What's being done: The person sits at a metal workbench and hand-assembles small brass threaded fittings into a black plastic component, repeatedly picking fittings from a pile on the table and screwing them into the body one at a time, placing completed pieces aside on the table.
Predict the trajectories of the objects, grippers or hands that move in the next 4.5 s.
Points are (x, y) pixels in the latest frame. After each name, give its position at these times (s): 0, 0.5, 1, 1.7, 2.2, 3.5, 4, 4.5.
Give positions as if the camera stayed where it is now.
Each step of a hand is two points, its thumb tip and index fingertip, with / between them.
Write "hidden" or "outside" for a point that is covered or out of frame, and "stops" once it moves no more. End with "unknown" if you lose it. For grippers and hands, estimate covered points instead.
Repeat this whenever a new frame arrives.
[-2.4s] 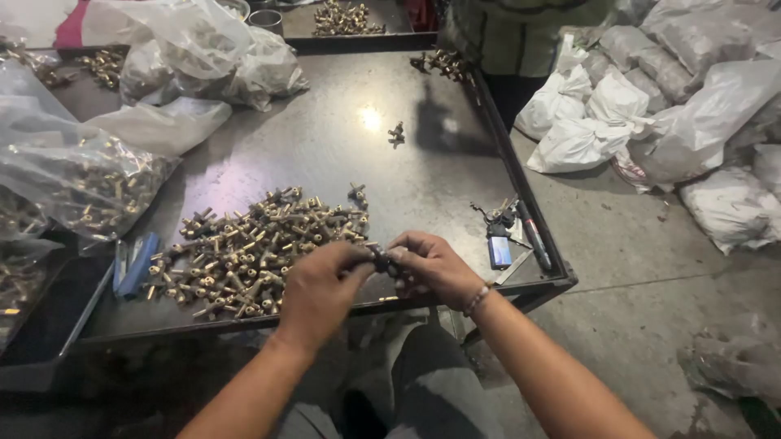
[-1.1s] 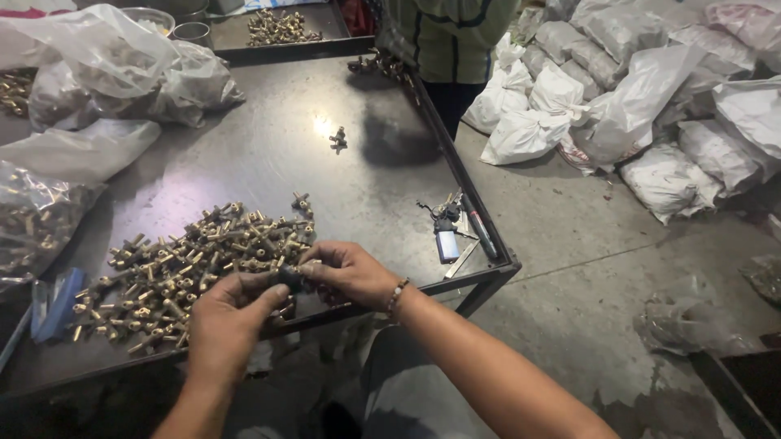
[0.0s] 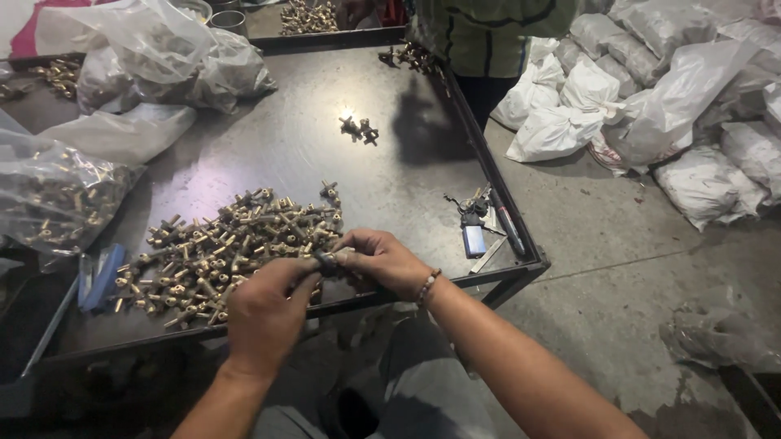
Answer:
black round-headed tool: (325, 263) (317, 284) (321, 290) (327, 256) (328, 264) (299, 286) (298, 287) (307, 279)
brass cross fitting: (330, 193) (330, 193) (339, 197) (365, 244) (361, 258) (306, 283) (327, 281) hidden
left hand: (316, 274)/(311, 260) (311, 293)/(302, 283) (316, 297)/(307, 286) (322, 268)/(316, 254) (320, 277)/(316, 257) (282, 295)/(288, 284) (286, 303)/(286, 285) (298, 288)/(295, 278)
right hand: (340, 256)/(334, 257) (320, 199)/(317, 171) (345, 187)/(354, 187) (374, 227)/(374, 249) (365, 239)/(368, 259) (319, 289)/(310, 273) (335, 285)/(327, 279) (321, 225)/(320, 190)

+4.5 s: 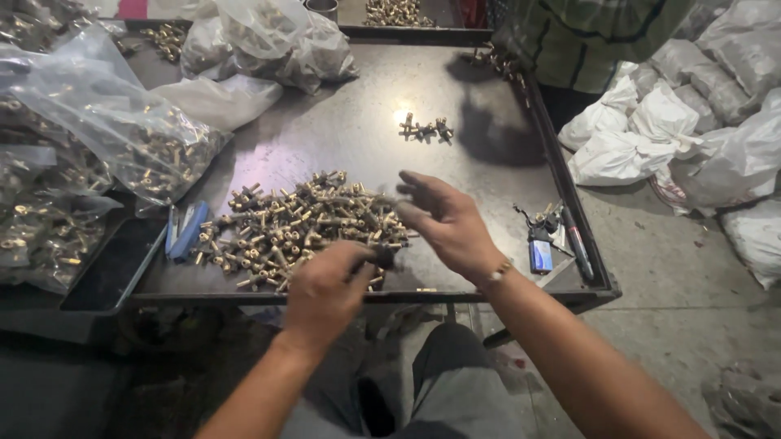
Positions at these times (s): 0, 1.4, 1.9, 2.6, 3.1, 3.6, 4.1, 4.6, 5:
black round-headed tool: (381, 257) (403, 247) (408, 243) (430, 274) (424, 282) (429, 288) (335, 256) (367, 276) (404, 272)
brass cross fitting: hidden (442, 219) (462, 233) (452, 271) (445, 277) (449, 290) hidden hidden hidden
brass cross fitting: hidden hidden hidden (469, 246) (469, 246) (469, 246) (464, 235) (460, 225) (432, 275)
left hand: (371, 265)/(370, 254) (393, 260)/(394, 250) (402, 249)/(398, 237) (418, 284)/(419, 266) (408, 282)/(415, 274) (411, 301)/(414, 284) (328, 268)/(320, 257) (359, 285)/(352, 273) (392, 284)/(394, 264)
right hand: (400, 208)/(400, 176) (441, 218)/(453, 211) (471, 235)/(463, 229) (461, 267)/(448, 274) (447, 289)/(439, 273) (449, 278)/(446, 295) (407, 243)/(414, 196) (462, 235)/(465, 216) (448, 272)/(435, 263)

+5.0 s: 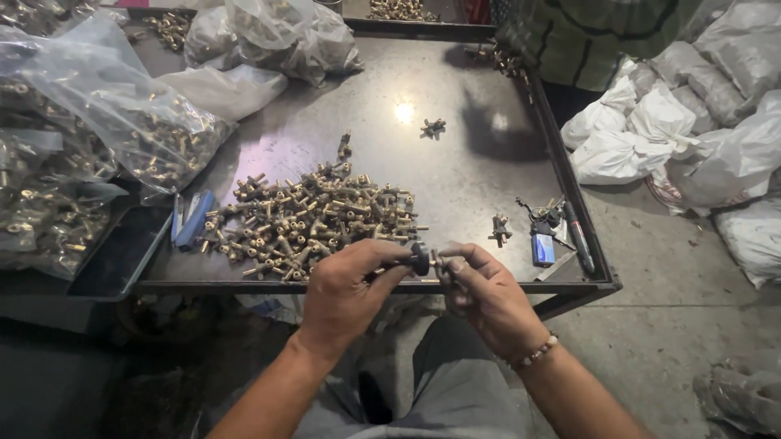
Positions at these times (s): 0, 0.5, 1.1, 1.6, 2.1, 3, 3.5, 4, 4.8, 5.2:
black round-headed tool: (417, 259) (419, 270) (428, 284) (372, 236) (358, 237) (421, 253) (418, 270) (408, 255) (409, 250) (403, 248)
brass cross fitting: (443, 265) (438, 269) (446, 289) (395, 233) (430, 207) (430, 207) (430, 207) (430, 207) hidden hidden
brass cross fitting: (499, 229) (499, 229) (499, 229) (499, 229) (506, 213) (444, 254) (437, 270) (449, 251) hidden hidden
brass cross fitting: (344, 146) (344, 146) (344, 146) (344, 146) (344, 146) (344, 146) (344, 146) (344, 146) (344, 146) (361, 138)
left hand: (406, 270)/(408, 251) (403, 275)/(407, 261) (406, 296)/(416, 279) (360, 248)/(356, 232) (348, 246)/(344, 225) (411, 258)/(410, 242) (407, 278)/(413, 265) (396, 263)/(397, 253) (391, 261)/(396, 253) (380, 260)/(392, 249)
right hand: (457, 262)/(445, 253) (451, 281)/(444, 268) (451, 276)/(442, 291) (403, 229)/(397, 230) (487, 221)/(511, 213) (457, 252)/(451, 239) (444, 277)/(442, 260) (454, 250)/(447, 250) (349, 150)/(324, 133) (360, 149)/(364, 142)

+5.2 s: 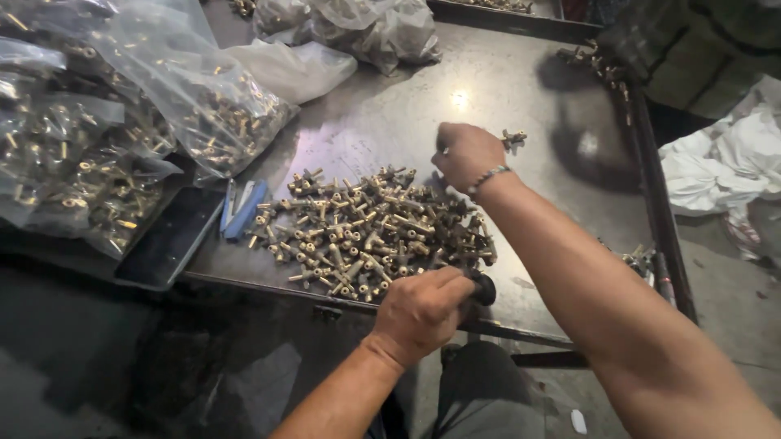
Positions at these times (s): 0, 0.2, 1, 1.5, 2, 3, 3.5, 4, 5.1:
black round-headed tool: (481, 289) (488, 292) (525, 295) (507, 297) (495, 304) (495, 280) (520, 276) (538, 310) (517, 311)
brass cross fitting: (442, 149) (481, 189) (534, 288) (529, 303) (518, 250) hidden hidden hidden hidden
brass cross fitting: (512, 140) (512, 140) (512, 140) (512, 140) (512, 140) (518, 157) (539, 269) (540, 303) (533, 309)
left hand: (451, 297)/(468, 288) (473, 300)/(479, 284) (512, 301)/(517, 283) (494, 304)/(499, 282) (481, 313)/(484, 299) (481, 297)/(489, 281) (509, 283)/(507, 272) (522, 317)/(527, 299) (498, 319)/(505, 301)
right hand: (436, 158)/(441, 151) (492, 176)/(491, 175) (538, 280)/(527, 280) (533, 294)/(522, 302) (536, 252)/(517, 246) (515, 166)/(522, 151) (558, 266)/(545, 264) (555, 291)/(539, 292) (543, 304)/(530, 310)

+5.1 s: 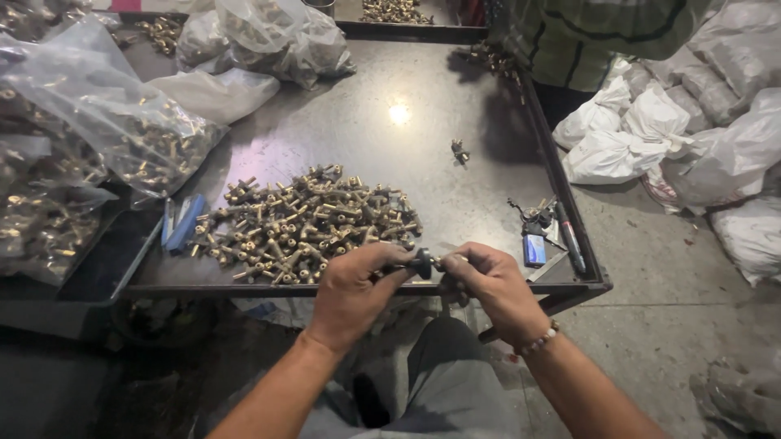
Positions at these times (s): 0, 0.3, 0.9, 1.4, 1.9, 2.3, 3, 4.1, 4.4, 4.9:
black round-headed tool: (421, 263) (400, 240) (435, 255) (434, 253) (432, 240) (437, 241) (429, 251) (415, 245) (421, 256) (425, 256)
brass cross fitting: (444, 266) (427, 237) hidden hidden hidden hidden hidden hidden hidden hidden
brass cross fitting: (460, 152) (460, 152) (464, 154) (453, 170) (466, 237) (459, 245) (451, 252) (464, 228) hidden hidden
left hand: (407, 274)/(409, 257) (390, 250)/(387, 237) (421, 265)/(426, 257) (420, 265)/(425, 254) (425, 248)/(419, 233) (427, 249)/(424, 234) (420, 254)/(420, 248) (413, 254)/(408, 248) (407, 268)/(412, 259) (416, 268)/(416, 257)
right hand: (451, 260)/(445, 269) (434, 231)/(429, 244) (458, 141)/(476, 132) (453, 159)/(454, 166) (476, 236)/(474, 227) (461, 246)/(457, 236) (452, 259)/(449, 246) (470, 222)/(466, 218) (412, 220)/(411, 188) (467, 181)/(479, 157)

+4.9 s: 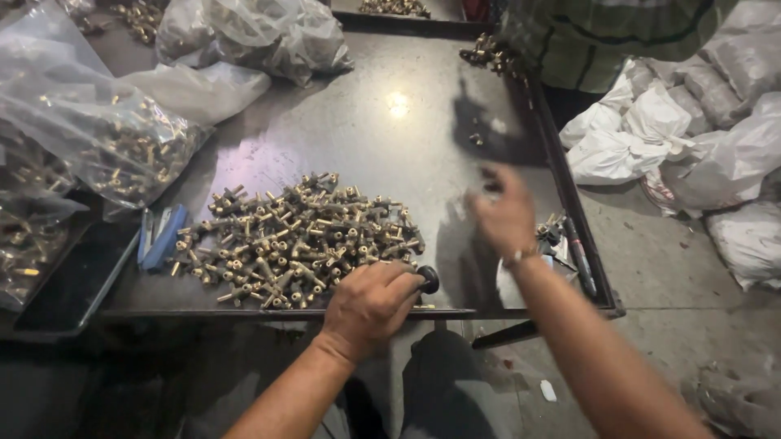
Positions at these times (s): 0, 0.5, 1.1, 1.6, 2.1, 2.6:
brass cross fitting: (477, 138) (467, 179) (453, 237) (443, 274) (447, 278) (450, 282)
left hand: (416, 293)/(417, 281) (409, 297)/(412, 281) (410, 280)/(406, 265) (415, 281)/(413, 265) (417, 279)/(418, 270) (421, 281)/(420, 265)
right hand: (469, 191)/(483, 166) (471, 139)/(483, 136) (461, 245)/(457, 231) (447, 277)/(442, 264) (444, 289)/(443, 276) (449, 280)/(443, 268)

